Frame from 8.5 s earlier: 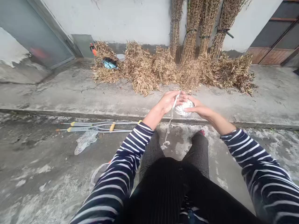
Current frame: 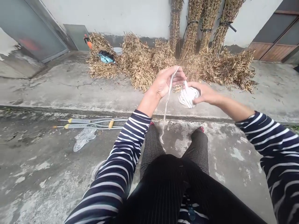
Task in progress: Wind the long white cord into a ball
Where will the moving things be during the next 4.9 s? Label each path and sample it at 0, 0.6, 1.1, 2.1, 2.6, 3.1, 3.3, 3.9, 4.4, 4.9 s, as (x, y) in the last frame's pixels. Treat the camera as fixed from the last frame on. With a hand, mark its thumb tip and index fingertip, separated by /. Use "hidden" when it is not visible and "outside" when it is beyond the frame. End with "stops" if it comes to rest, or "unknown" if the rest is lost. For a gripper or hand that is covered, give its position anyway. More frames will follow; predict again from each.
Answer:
ball of white cord: (188, 97) (193, 100) (194, 95) hidden hidden (192, 113) (186, 124) (195, 133) (186, 141) (188, 136)
left hand: (178, 64)/(182, 70) (186, 100)/(184, 101) (191, 100)/(189, 101) (179, 116)/(180, 118) (176, 117)/(175, 120) (167, 87)/(169, 88) (163, 86)/(164, 86) (170, 112)/(168, 112) (166, 110)/(166, 108) (174, 113)/(175, 111)
right hand: (189, 105)/(188, 89) (200, 104)/(191, 88) (201, 97)/(196, 83) unknown

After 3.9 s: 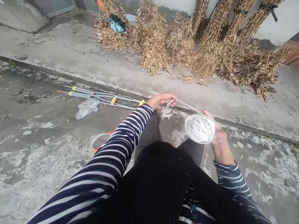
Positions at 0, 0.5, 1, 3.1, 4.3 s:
ball of white cord: (199, 129) (188, 135) (193, 130) (230, 77) (181, 122)
left hand: (176, 101)/(175, 101) (172, 98)/(173, 96) (180, 104)/(181, 102) (186, 116)/(186, 119) unknown
right hand: (209, 134)/(202, 113) (203, 144)/(192, 123) (208, 138)/(197, 115) (218, 85)/(239, 67) (184, 127)/(177, 115)

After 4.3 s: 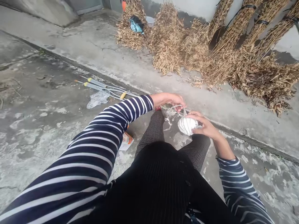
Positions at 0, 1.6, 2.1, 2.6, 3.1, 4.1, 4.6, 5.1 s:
ball of white cord: (188, 125) (208, 125) (235, 126) outside (224, 104) hidden hidden outside
right hand: (191, 131)/(185, 118) (215, 127)/(208, 111) (246, 130)/(238, 111) outside/(298, 87) (234, 106)/(223, 93) unknown

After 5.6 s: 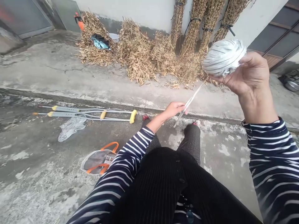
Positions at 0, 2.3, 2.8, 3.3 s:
ball of white cord: (224, 58) (197, 138) (190, 133) (192, 133)
right hand: (235, 64)/(232, 46) (200, 135)/(198, 137) (195, 132)/(193, 134) (196, 135)/(194, 137)

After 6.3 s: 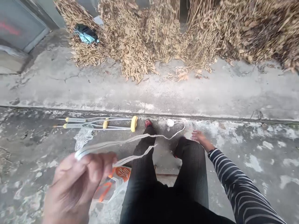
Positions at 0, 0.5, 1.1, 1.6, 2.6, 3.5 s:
left hand: (85, 157)/(85, 173) (144, 157)/(154, 146) (145, 122)/(149, 116) (140, 129)/(147, 114) (159, 151)/(158, 149) (163, 142)/(167, 144)
right hand: (192, 130)/(191, 131) (163, 176)/(164, 156) (168, 202)/(165, 178) (159, 187)/(154, 163) (164, 213)/(164, 185) outside/(158, 199)

